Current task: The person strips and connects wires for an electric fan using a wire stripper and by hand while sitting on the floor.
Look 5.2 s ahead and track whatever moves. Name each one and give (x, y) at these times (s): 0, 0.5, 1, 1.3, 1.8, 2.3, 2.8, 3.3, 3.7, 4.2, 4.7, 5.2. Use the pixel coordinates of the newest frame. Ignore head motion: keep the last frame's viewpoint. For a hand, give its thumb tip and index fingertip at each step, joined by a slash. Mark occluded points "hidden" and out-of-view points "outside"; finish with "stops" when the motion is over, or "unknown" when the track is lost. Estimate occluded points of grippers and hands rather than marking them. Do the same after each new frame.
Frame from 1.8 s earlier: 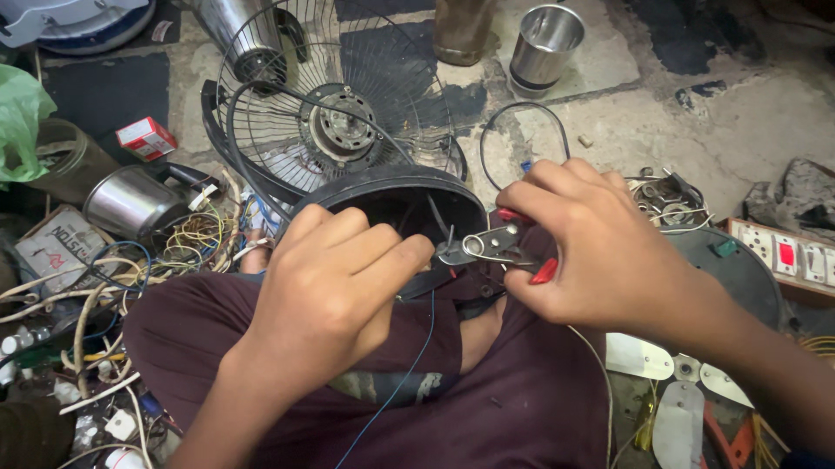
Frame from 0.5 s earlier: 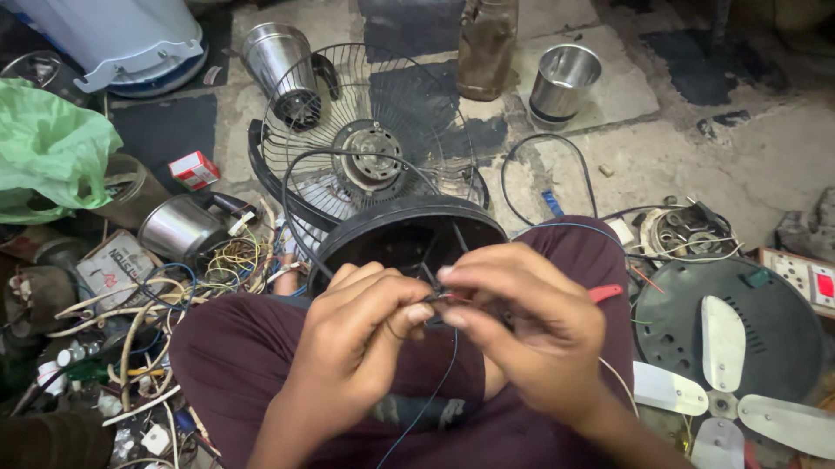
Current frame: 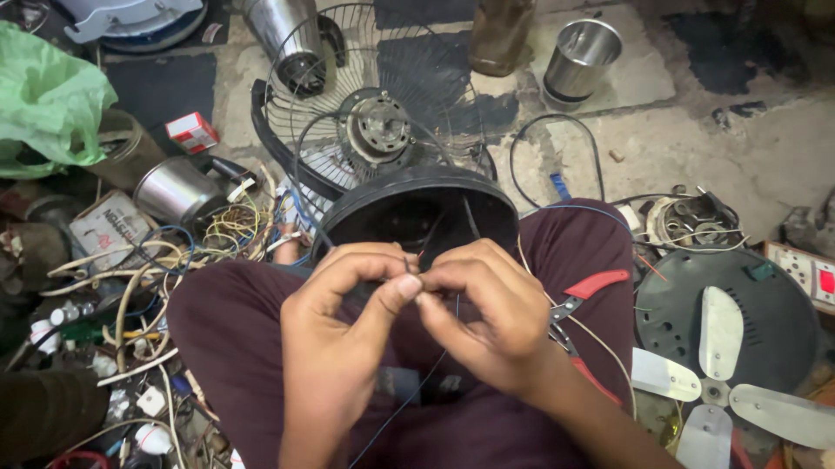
red-handled wire stripper: (569, 310) (569, 310) (569, 310) (569, 310) (565, 329) (577, 312) (664, 238) (527, 304) (506, 288) (503, 286) (501, 292) (499, 291)
black fan power cable: (299, 195) (307, 199) (315, 227) (297, 194) (311, 166) (321, 179) (307, 189) (285, 187) (284, 183) (285, 179) (286, 182) (292, 186)
left hand: (413, 282)/(402, 276) (357, 280)/(352, 283) (375, 288)/(370, 274) (390, 284)/(391, 272) (381, 269)/(382, 267) (401, 290)/(408, 285) (394, 321)/(424, 299) (398, 310)/(431, 282) (403, 309)/(430, 280) (413, 313)/(430, 281) (421, 299)/(427, 283) (393, 296)/(419, 284)
right hand: (420, 290)/(432, 276) (371, 299)/(392, 301) (390, 293)/(401, 285) (504, 316)/(512, 272) (574, 397)/(558, 280) (598, 341)/(567, 272) (651, 278)/(620, 214) (572, 348)/(530, 255) (545, 334)/(505, 243) (545, 334)/(509, 247) (544, 330)/(521, 270) (537, 346)/(492, 269)

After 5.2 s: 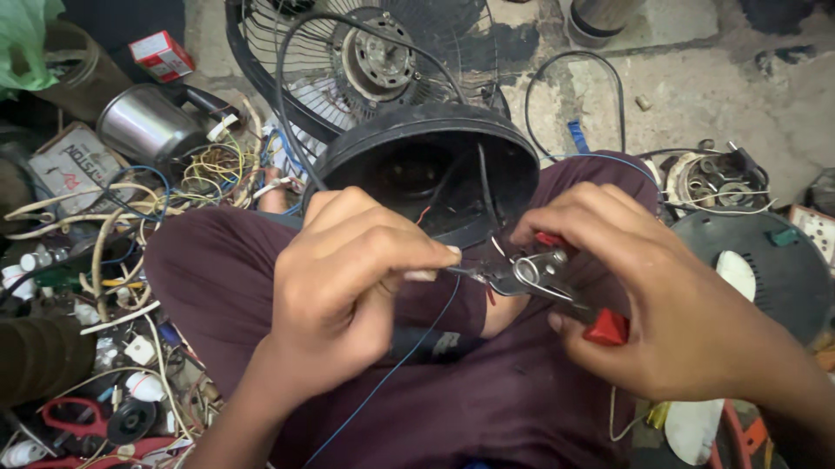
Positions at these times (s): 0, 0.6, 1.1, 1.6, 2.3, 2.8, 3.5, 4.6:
red-handled wire stripper: (545, 276) (537, 278) (544, 267) (535, 259) (535, 259) (533, 262) (530, 263) (582, 288)
black fan power cable: (284, 124) (299, 135) (265, 122) (267, 115) (270, 112) (269, 117) (275, 122) (256, 122)
left hand: (406, 265)/(439, 255) (395, 269)/(426, 266) (396, 271)/(429, 256) (405, 265)/(441, 245) (412, 264)/(445, 245) (419, 270)/(447, 247) (414, 267)/(440, 251) (387, 237)/(403, 232)
right hand: (565, 326)/(521, 237) (575, 324)/(532, 213) (584, 319)/(549, 204) (571, 318)/(544, 209) (570, 313)/(541, 215) (568, 310)/(545, 222) (574, 309)/(549, 234) (556, 298)/(581, 233)

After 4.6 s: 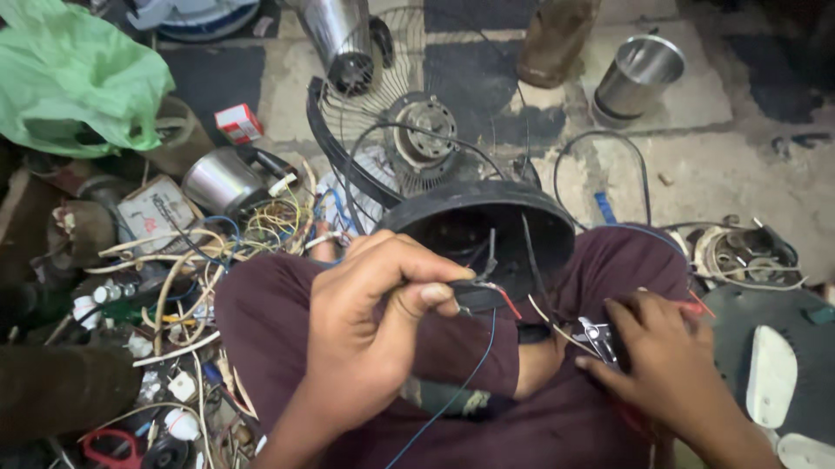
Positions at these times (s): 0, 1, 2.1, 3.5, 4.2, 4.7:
red-handled wire stripper: (605, 344) (627, 357) stops
black fan power cable: (348, 189) (347, 173) (302, 211) (371, 160) (385, 180) (398, 173)
left hand: (440, 280)/(454, 276) (465, 320)/(453, 285) (346, 270)/(341, 272) (441, 299)/(438, 265) (520, 330)/(505, 307) (554, 333)/(542, 301)
right hand: (581, 354)/(601, 292) (469, 314)/(461, 331) (385, 294)/(381, 303) (473, 295)/(479, 271) (558, 305)/(564, 293) (582, 299)/(575, 300)

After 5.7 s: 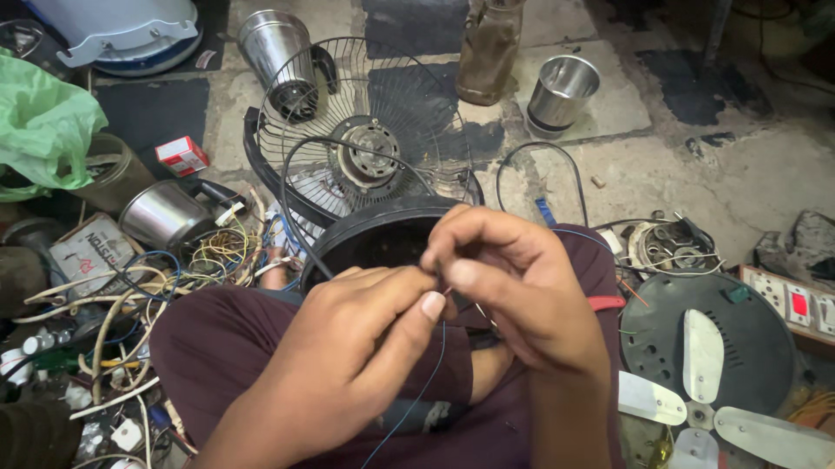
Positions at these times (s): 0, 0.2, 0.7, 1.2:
red-handled wire stripper: (603, 304) (603, 304) (603, 304) (552, 322)
left hand: (434, 311)/(432, 310) (432, 298)/(430, 317) (424, 269)/(437, 286) (415, 273)/(429, 238)
right hand: (464, 273)/(445, 258) (452, 278)/(452, 266) (474, 247)/(460, 246) (522, 340)/(548, 252)

